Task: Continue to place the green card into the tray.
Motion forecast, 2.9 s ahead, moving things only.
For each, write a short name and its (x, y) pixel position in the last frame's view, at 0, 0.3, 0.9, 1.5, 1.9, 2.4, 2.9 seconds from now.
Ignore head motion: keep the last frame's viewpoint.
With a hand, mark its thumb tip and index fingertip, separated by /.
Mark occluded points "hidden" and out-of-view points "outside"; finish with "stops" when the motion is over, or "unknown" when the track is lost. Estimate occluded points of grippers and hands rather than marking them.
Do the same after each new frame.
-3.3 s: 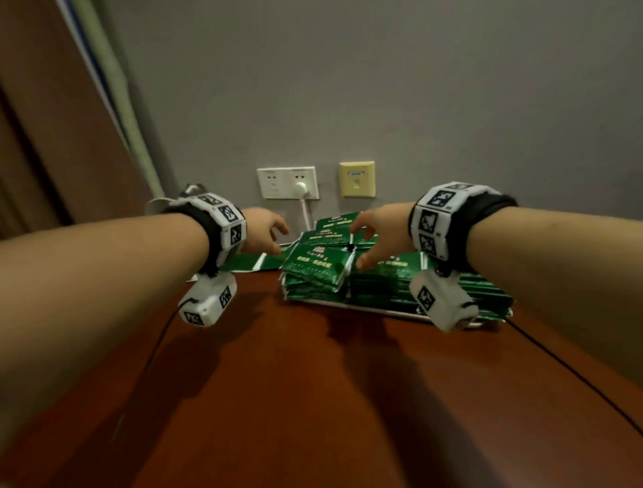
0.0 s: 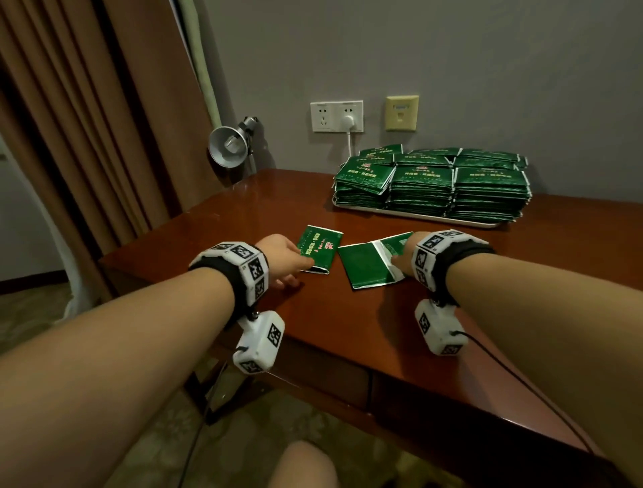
small bunch of green cards: (318, 249) (321, 248) (338, 261) (340, 265) (358, 261) (364, 172) (380, 141)
small bunch of green cards: hidden hidden (374, 255) (391, 266) (390, 255) (418, 180) (435, 135)
left hand: (313, 262)/(303, 255) (296, 260)/(305, 247) (316, 276)/(339, 235) (336, 283)/(342, 243) (358, 288)/(346, 250) (356, 197)/(353, 161) (371, 161)/(376, 139)

